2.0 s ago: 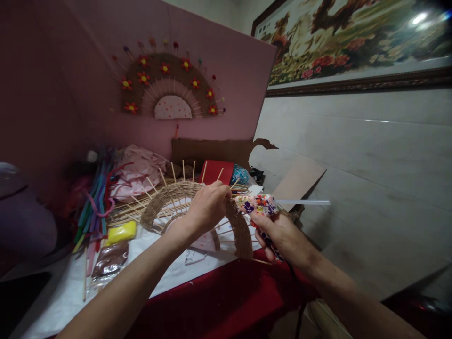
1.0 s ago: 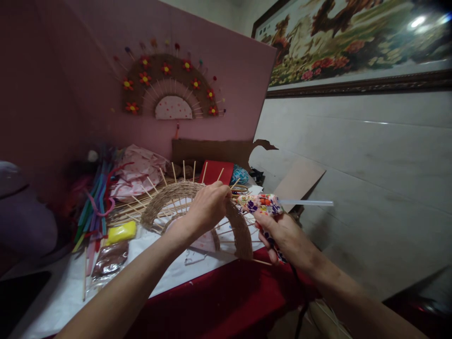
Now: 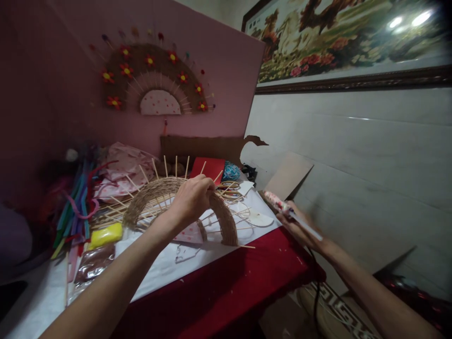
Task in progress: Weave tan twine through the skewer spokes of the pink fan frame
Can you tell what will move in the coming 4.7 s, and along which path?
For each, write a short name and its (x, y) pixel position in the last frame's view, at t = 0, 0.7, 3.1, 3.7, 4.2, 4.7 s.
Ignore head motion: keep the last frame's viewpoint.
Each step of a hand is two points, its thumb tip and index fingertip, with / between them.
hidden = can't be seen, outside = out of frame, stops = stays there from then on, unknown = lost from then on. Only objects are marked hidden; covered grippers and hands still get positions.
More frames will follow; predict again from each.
pink fan frame with skewer spokes and woven twine: (180, 209) (180, 208) (175, 205) (163, 190) (171, 184) (173, 184)
floral hot glue gun: (282, 206) (266, 227) (258, 217) stops
left hand: (209, 189)/(213, 193) (210, 190)/(213, 193) (203, 187)/(207, 191) (182, 166)/(186, 169) (172, 152)/(178, 158) (172, 158)/(181, 161)
right hand: (276, 214)/(278, 211) (273, 221)/(266, 211) unknown

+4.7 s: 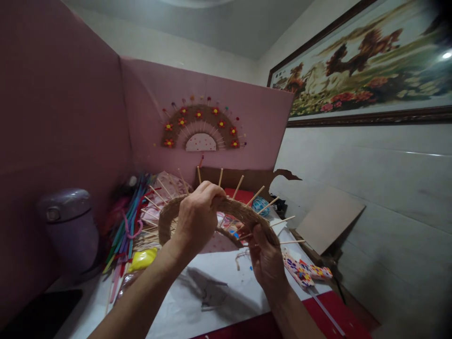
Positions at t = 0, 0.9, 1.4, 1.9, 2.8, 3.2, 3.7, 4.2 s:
left hand: (217, 196)/(225, 200) (219, 201)/(229, 204) (220, 202)/(231, 204) (226, 201)/(230, 200) (230, 212)/(233, 192) (219, 191)/(222, 194) (226, 201)/(232, 198) (226, 202)/(233, 196)

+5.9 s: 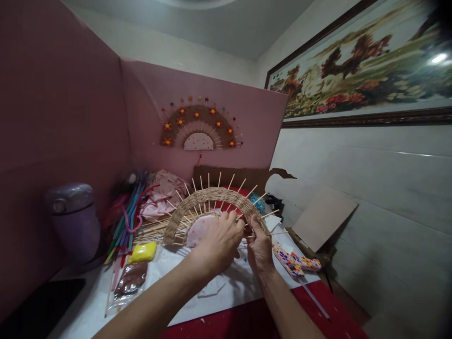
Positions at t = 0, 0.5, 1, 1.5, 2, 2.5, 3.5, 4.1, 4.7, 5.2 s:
pink fan frame with skewer spokes and woven twine: (215, 212) (213, 215) (210, 215) (211, 216) stops
left hand: (238, 254)/(239, 229) (237, 215)/(235, 208) (217, 203)/(221, 188) (222, 202)/(228, 187) (219, 192)/(223, 193) (216, 190)/(219, 195) (218, 192)/(220, 197) (218, 193)/(220, 198) stops
right hand: (253, 216)/(247, 212) (253, 216)/(246, 216) (250, 219)/(245, 219) (249, 219)/(245, 218) (249, 221)/(242, 220) (248, 224)/(239, 222) (247, 225)/(238, 226) stops

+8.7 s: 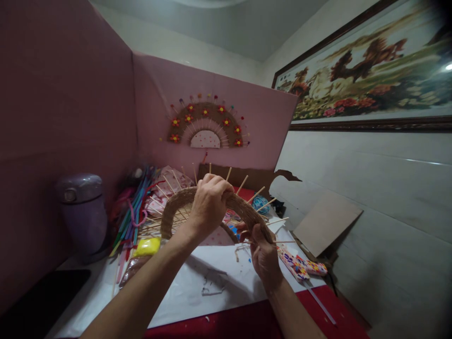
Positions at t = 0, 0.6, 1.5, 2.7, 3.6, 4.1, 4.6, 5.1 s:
pink fan frame with skewer spokes and woven twine: (216, 216) (217, 215) (216, 215) (217, 215) (229, 212) (244, 206) (274, 209) (200, 202)
left hand: (232, 190)/(233, 196) (235, 188)/(235, 196) (226, 189)/(233, 195) (224, 196)/(229, 196) (252, 222)/(242, 226) (240, 226)/(248, 234) (252, 213)/(261, 213) (186, 201)/(190, 197)
right hand: (255, 223)/(245, 225) (255, 223)/(245, 224) (255, 223)/(245, 223) (252, 219)/(248, 218) (272, 214)/(263, 218) (296, 219)/(282, 219) unknown

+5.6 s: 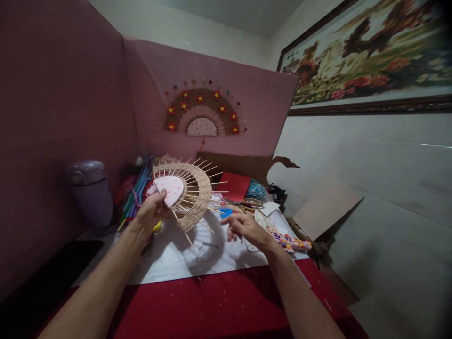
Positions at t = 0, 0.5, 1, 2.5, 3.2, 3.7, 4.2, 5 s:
pink fan frame with skewer spokes and woven twine: (187, 189) (180, 191) (180, 192) (176, 195) (184, 205) (182, 209) (184, 206) (184, 206)
length of tan twine: hidden hidden hidden (221, 174) (222, 177) (231, 196) (236, 205) (255, 191)
right hand: (229, 216)/(223, 224) (268, 201)/(261, 209) (259, 198)/(262, 201) (231, 166)/(229, 164) (229, 167)/(230, 166) (239, 190)/(239, 188) (239, 201)/(239, 200) (258, 191)/(258, 197)

